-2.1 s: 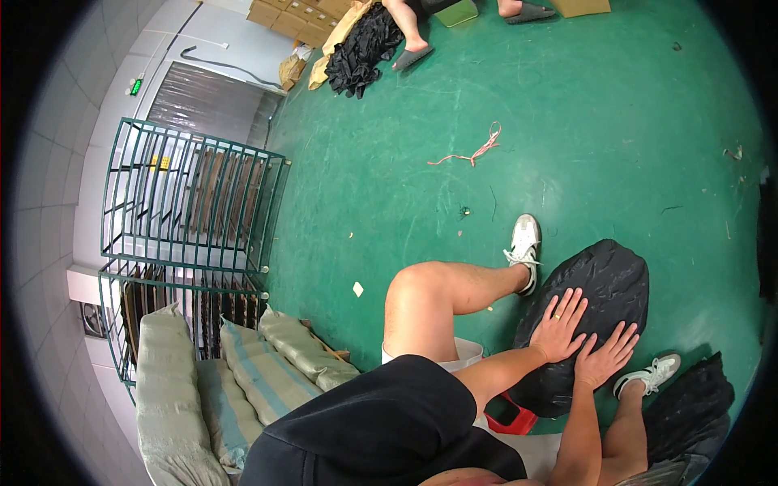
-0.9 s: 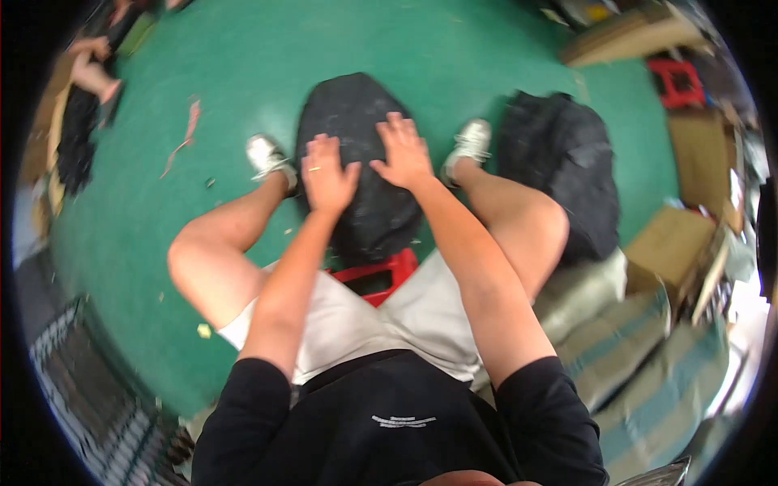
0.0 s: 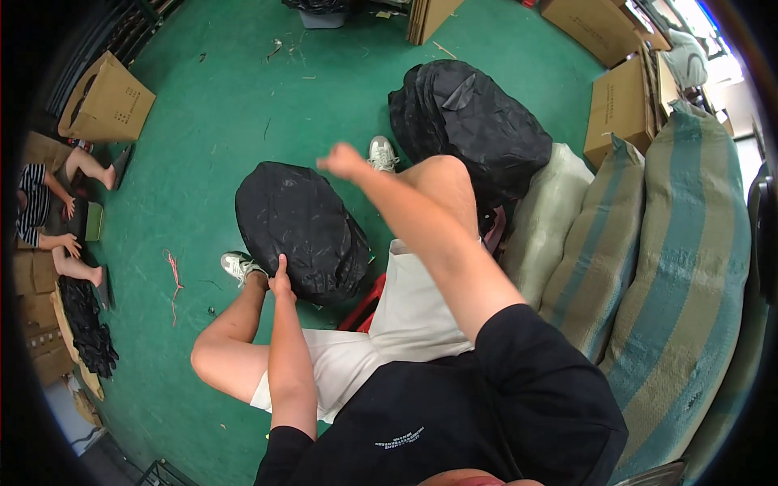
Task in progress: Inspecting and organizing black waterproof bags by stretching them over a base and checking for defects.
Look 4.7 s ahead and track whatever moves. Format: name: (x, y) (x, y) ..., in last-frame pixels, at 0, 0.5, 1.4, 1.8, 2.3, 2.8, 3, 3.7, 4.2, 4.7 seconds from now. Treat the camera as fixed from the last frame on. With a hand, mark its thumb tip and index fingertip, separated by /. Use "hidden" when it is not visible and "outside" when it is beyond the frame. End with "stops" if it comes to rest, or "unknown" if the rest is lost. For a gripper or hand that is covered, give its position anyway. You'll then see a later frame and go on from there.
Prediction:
black waterproof bag: (300, 231) (295, 244) (299, 238) (295, 237) (274, 215) (252, 196) (267, 193) (339, 178) (449, 118) (463, 124)
left hand: (280, 259)/(280, 276) (276, 270)/(277, 283) (280, 271)/(280, 281) (278, 267)/(286, 268) (258, 225)/(268, 215) (245, 201)/(248, 188) (250, 201)/(251, 186) (283, 237)/(302, 205) (307, 82)/(334, 67) (413, 84)/(418, 85)
right hand: (314, 170)/(326, 165) (449, 102)/(458, 108) (450, 96)/(448, 98) (370, 92)/(364, 91) (313, 238)/(333, 267) (289, 167)/(274, 181) (291, 136)/(281, 145) (358, 77)/(345, 70) (574, 114)/(557, 90) (521, 146)/(536, 144)

